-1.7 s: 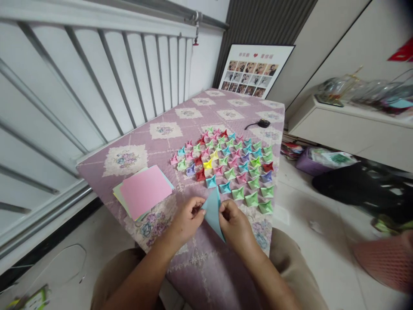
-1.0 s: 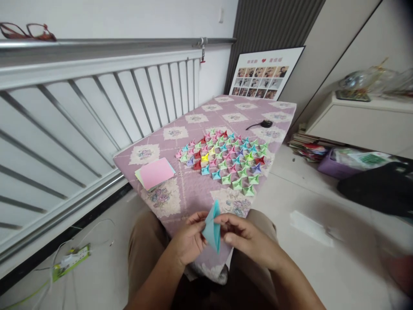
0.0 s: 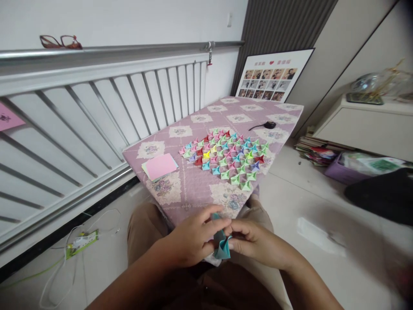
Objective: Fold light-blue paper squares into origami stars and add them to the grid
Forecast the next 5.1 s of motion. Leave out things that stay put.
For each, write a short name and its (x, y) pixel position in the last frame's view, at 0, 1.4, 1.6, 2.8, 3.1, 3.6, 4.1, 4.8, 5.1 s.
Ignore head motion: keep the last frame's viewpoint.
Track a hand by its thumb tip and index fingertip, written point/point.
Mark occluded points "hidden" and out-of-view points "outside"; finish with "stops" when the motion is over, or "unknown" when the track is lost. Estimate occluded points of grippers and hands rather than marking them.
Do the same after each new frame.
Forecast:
light-blue origami paper: (221, 241) (219, 241) (218, 239) (209, 225) (210, 224) (208, 218) (208, 209) (202, 208) (202, 210)
left hand: (215, 242)/(232, 218) (213, 237)/(219, 225) (209, 241)/(205, 236) (207, 237)/(215, 238) (206, 234)/(215, 235) (204, 229)/(208, 222) (201, 212)/(198, 189) (203, 220)/(205, 220) (203, 222)/(204, 221)
right hand: (226, 244)/(226, 246) (220, 233)/(222, 239) (222, 232)/(220, 237) (216, 224)/(212, 227) (216, 224)/(212, 227) (217, 219)/(216, 223) (216, 213)/(219, 221) (210, 220)/(212, 225) (209, 218)/(212, 226)

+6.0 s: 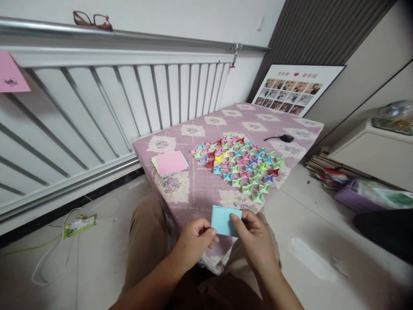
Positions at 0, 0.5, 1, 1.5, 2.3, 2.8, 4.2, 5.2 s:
light-blue origami paper: (225, 220) (224, 220) (224, 222) (221, 226) (218, 226) (218, 228) (217, 238) (220, 231)
left hand: (215, 230)/(213, 234) (212, 229)/(211, 235) (213, 230)/(212, 233) (211, 216)/(210, 219) (207, 217)/(205, 221) (208, 219)/(205, 225) (209, 225)/(210, 226) (211, 225)/(208, 230)
right hand: (232, 215)/(233, 221) (232, 215)/(232, 218) (232, 214)/(234, 222) (229, 217)/(232, 225) (228, 218)/(229, 224) (227, 218)/(230, 223) (218, 220)/(216, 226) (227, 212)/(227, 219)

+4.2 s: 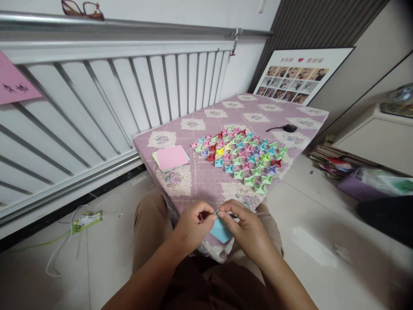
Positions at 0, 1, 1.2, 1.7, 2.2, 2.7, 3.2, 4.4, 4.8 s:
light-blue origami paper: (221, 228) (224, 221) (223, 221) (223, 225) (213, 208) (215, 208) (209, 199) (213, 205) (211, 213)
left hand: (212, 216)/(213, 217) (214, 216)/(212, 221) (212, 214)/(210, 218) (210, 217)/(210, 220) (203, 204)/(202, 210) (211, 212)/(210, 209) (212, 209)/(210, 205) (213, 213)/(210, 208) (208, 207)/(207, 206)
right hand: (221, 211)/(219, 217) (230, 203)/(230, 210) (230, 202)/(230, 210) (224, 205)/(225, 213) (229, 207)/(231, 189) (218, 210)/(218, 215) (221, 212)/(224, 210) (225, 209)/(225, 216) (221, 212)/(222, 219)

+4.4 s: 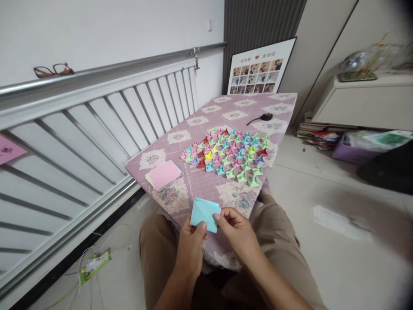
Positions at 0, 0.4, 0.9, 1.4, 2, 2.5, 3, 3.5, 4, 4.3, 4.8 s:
light-blue origami paper: (205, 214) (205, 222) (208, 225) (211, 225) (212, 228) (216, 229) (216, 231) (215, 236) (212, 233) (211, 236) (208, 232)
left hand: (207, 221)/(204, 217) (201, 216)/(201, 215) (203, 219)/(204, 221) (206, 222)/(206, 227) (205, 223)/(205, 222) (205, 223)/(206, 228) (205, 223)/(206, 232) (208, 223)/(210, 227) (204, 221)/(204, 228) (207, 221)/(209, 223) (200, 218)/(203, 221)
right hand: (214, 215)/(218, 221) (213, 218)/(218, 225) (215, 215)/(219, 223) (217, 212)/(218, 208) (216, 212)/(219, 218) (217, 212)/(217, 216) (217, 212)/(220, 220) (211, 217)/(215, 224) (212, 219)/(216, 226) stops

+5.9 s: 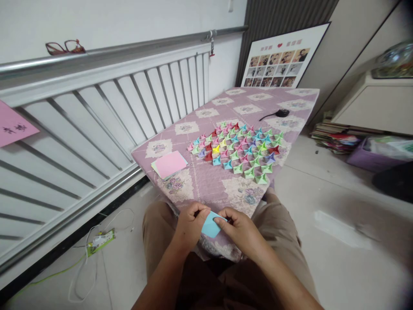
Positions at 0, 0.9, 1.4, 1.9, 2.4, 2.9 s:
light-blue origami paper: (211, 225) (212, 214) (210, 216) (215, 208) (214, 208) (209, 212)
left hand: (207, 210)/(209, 213) (215, 213)/(215, 214) (199, 206)/(197, 216) (207, 213)/(207, 212) (202, 212)/(208, 224) (205, 221)/(205, 224)
right hand: (216, 217)/(218, 223) (217, 217)/(220, 224) (214, 220)/(221, 229) (218, 216)/(222, 224) (217, 216)/(218, 223) (210, 224)/(211, 228)

